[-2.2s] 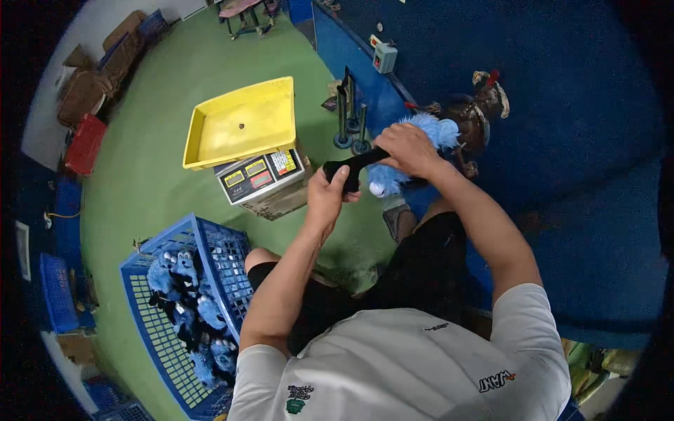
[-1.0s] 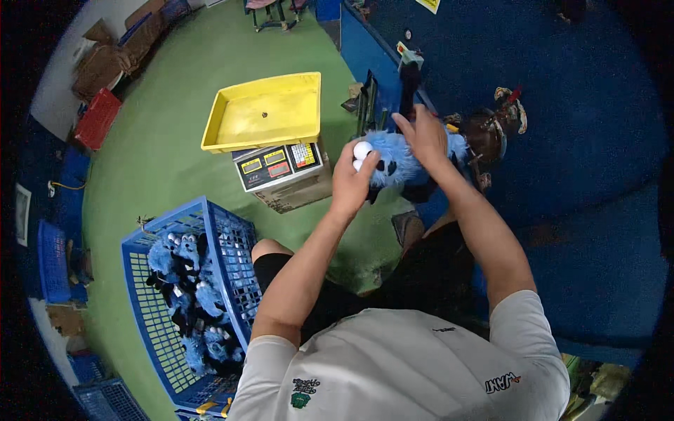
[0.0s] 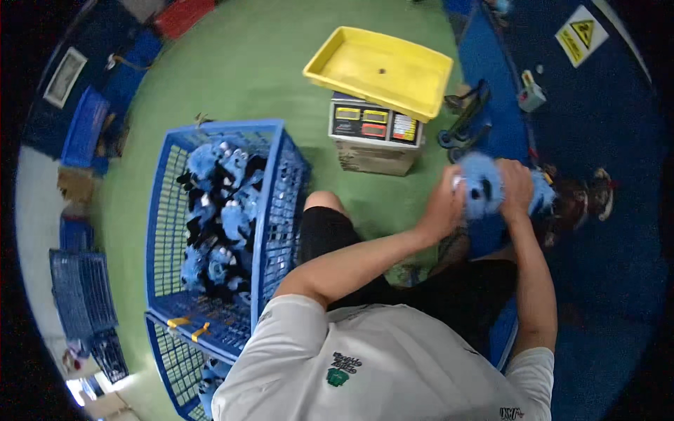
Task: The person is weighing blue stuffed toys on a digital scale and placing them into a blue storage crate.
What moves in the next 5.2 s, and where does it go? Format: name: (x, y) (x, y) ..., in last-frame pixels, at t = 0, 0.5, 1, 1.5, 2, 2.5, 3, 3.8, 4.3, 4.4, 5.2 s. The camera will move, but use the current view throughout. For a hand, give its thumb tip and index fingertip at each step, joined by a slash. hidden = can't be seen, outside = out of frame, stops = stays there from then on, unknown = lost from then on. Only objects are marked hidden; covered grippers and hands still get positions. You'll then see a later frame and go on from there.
blue furry stuffed toy with black limbs: (495, 187) (489, 185) (481, 181) (486, 175) (497, 176) (502, 183) (493, 179) (499, 175) (495, 177) (481, 174) (494, 178)
left hand: (463, 184)/(462, 169) (459, 162)/(460, 158) (447, 164)/(451, 154) (462, 158)/(462, 142) (487, 168)/(475, 153) (478, 174)/(466, 158) (473, 174)/(464, 149) (463, 181)/(452, 159) (463, 180)/(451, 170) (451, 181)/(440, 169) (464, 182)/(454, 167)
right hand: (502, 176)/(501, 165) (489, 172)/(492, 165) (484, 171)/(489, 167) (484, 172)/(491, 165) (503, 173)/(509, 166) (514, 157)/(519, 163) (513, 154)/(518, 164) (510, 155)/(513, 165) (511, 153)/(517, 163) (500, 152)/(506, 161) (512, 156)/(518, 164)

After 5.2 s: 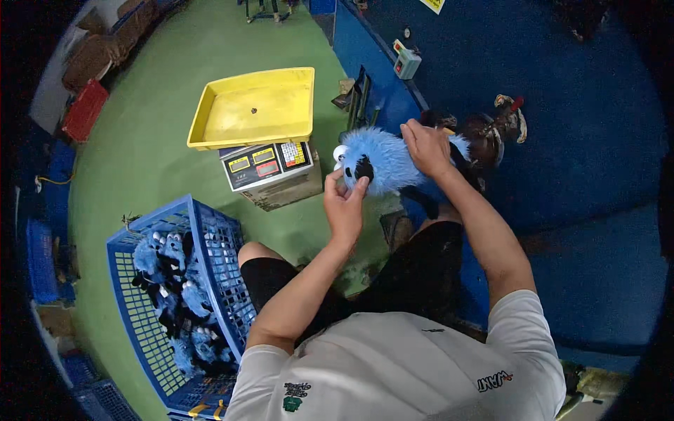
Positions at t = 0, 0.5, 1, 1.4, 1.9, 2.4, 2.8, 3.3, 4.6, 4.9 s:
blue furry stuffed toy with black limbs: (391, 161) (359, 169) (345, 169) (341, 167) (337, 165) (335, 166) (327, 164) (204, 87) (262, 116) (263, 114)
left hand: (361, 181)/(347, 171) (329, 192)/(315, 183) (357, 187)/(351, 182) (356, 185)/(353, 182) (348, 186)/(344, 182) (347, 186)/(342, 178) (337, 186)/(334, 181) (198, 104)/(210, 115) (233, 136)/(232, 146) (255, 138)/(251, 149)
right hand: (402, 131)/(412, 135) (368, 137)/(380, 144) (355, 139)/(367, 144) (366, 149)/(380, 151) (377, 143)/(389, 150) (373, 146)/(383, 151) (368, 146)/(378, 150) (380, 146)/(393, 150) (387, 144)/(398, 148) (386, 144)/(398, 147)

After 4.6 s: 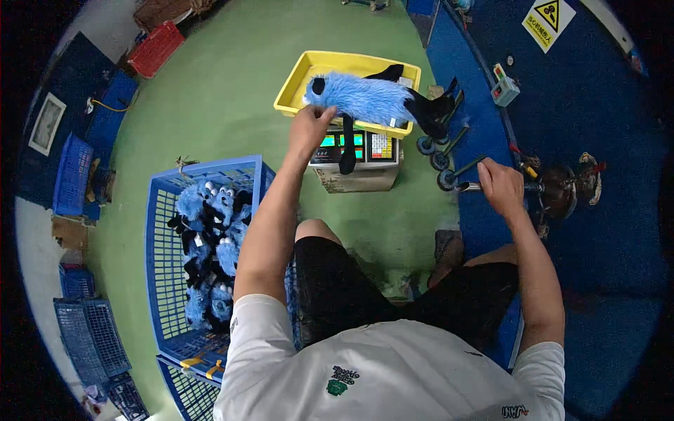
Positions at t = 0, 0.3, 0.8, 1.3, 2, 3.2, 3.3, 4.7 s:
blue furry stuffed toy with black limbs: (363, 99) (363, 97) (360, 115) (367, 173) (441, 180) (465, 178) (462, 180) (363, 96)
left hand: (329, 110)/(323, 119) (349, 118)/(341, 128) (339, 160)/(343, 157) (334, 186)/(370, 183) (444, 192)/(452, 207) (480, 204)/(475, 215) (476, 204)/(470, 216) (360, 107)/(365, 125)
right hand: (480, 166)/(488, 173) (479, 166)/(487, 172) (437, 150)/(426, 145) (425, 195)/(432, 174) (548, 186)/(551, 181) (511, 158)/(516, 166) (507, 157)/(512, 166) (483, 151)/(490, 163)

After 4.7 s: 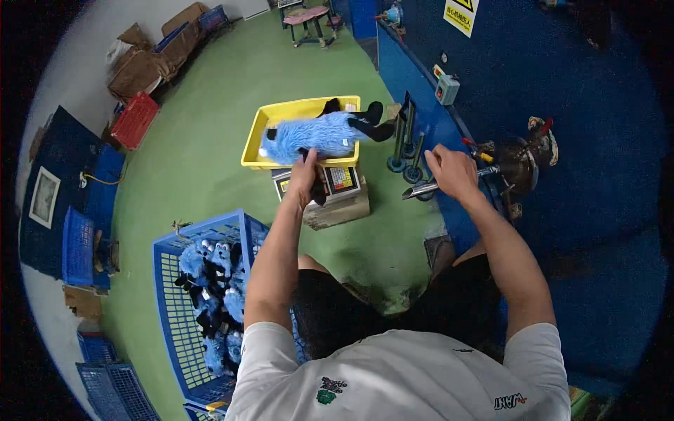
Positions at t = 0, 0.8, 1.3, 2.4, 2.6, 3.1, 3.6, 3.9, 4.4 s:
blue furry stuffed toy with black limbs: (314, 137) (313, 136) (307, 137) outside outside outside hidden hidden hidden
large blue plastic crate: (213, 305) (213, 305) (213, 305) (229, 328) (226, 332) (227, 331) (227, 320) (228, 315) (226, 313)
left hand: (312, 148)/(322, 162) (270, 168)/(273, 174) (283, 146)/(292, 155) (274, 364)/(276, 369) (280, 357)/(277, 363) (281, 353)/(277, 356) (277, 359)/(274, 360) (280, 361)/(278, 362) (276, 364)/(274, 366)
right hand: (430, 154)/(442, 163) (435, 155)/(446, 162) (428, 153)/(440, 161) (404, 155)/(395, 139) (376, 164)/(370, 148) (306, 172)/(311, 161) (423, 148)/(435, 154) (429, 151)/(441, 160) (423, 152)/(440, 163)

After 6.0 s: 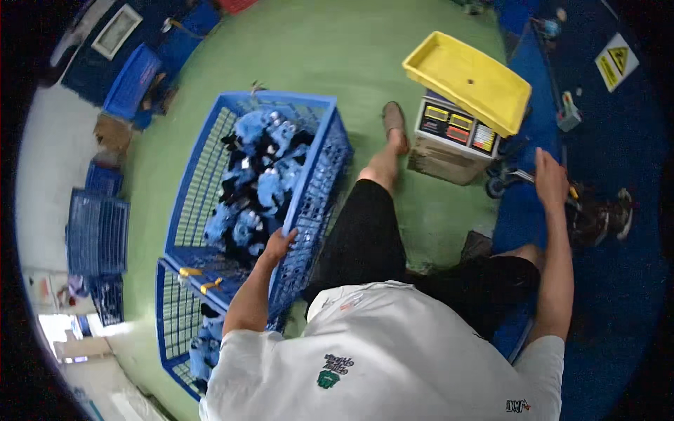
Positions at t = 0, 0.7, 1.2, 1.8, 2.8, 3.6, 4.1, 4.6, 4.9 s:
blue furry stuffed toy with black limbs: (252, 126) (252, 126) (252, 126) (252, 126) (255, 131) (262, 109) (411, 136) (444, 154) (440, 151)
large blue plastic crate: (256, 195) (252, 196) (262, 154) (266, 170) stops
yellow plastic tray: (469, 81) (469, 81) (458, 77) stops
digital scale: (458, 128) (458, 128) (445, 127) stops
left hand: (296, 232)/(293, 237) (303, 251)/(293, 245) (334, 164)/(335, 157) (291, 170)/(281, 168) (274, 134)/(271, 126) (237, 108)/(232, 97) (385, 132)/(399, 132) (421, 139)/(431, 130) (416, 137)/(429, 127)
right hand: (539, 152)/(540, 163) (530, 156)/(534, 167) (518, 119)/(522, 120) (552, 144)/(550, 148) (561, 171)/(557, 180) (486, 149)/(486, 143) (441, 178)/(433, 167) (463, 188)/(455, 184) (455, 179)/(448, 173)

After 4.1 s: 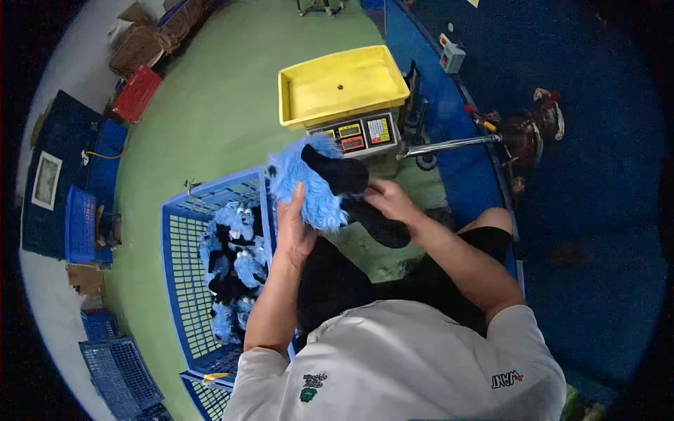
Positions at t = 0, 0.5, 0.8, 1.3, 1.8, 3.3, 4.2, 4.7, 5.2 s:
blue furry stuffed toy with black limbs: (311, 181) (347, 179) (344, 178) (349, 170) (392, 144) (458, 145) (466, 144) (465, 141) (443, 147)
left hand: (292, 187)/(306, 177) (325, 175)/(333, 159) (318, 177)/(328, 159) (339, 182)/(338, 173) (389, 178)/(391, 169) (380, 163)/(381, 157) (405, 164)/(407, 156) (396, 156)/(397, 152) (358, 179)/(359, 178)
right hand: (360, 198)/(351, 190) (385, 196)/(378, 194) (377, 189)/(370, 186) (406, 160)/(403, 139) (420, 136)/(418, 124) (432, 149)/(432, 144) (454, 147)/(453, 141) (443, 151)/(442, 144) (411, 156)/(408, 147)

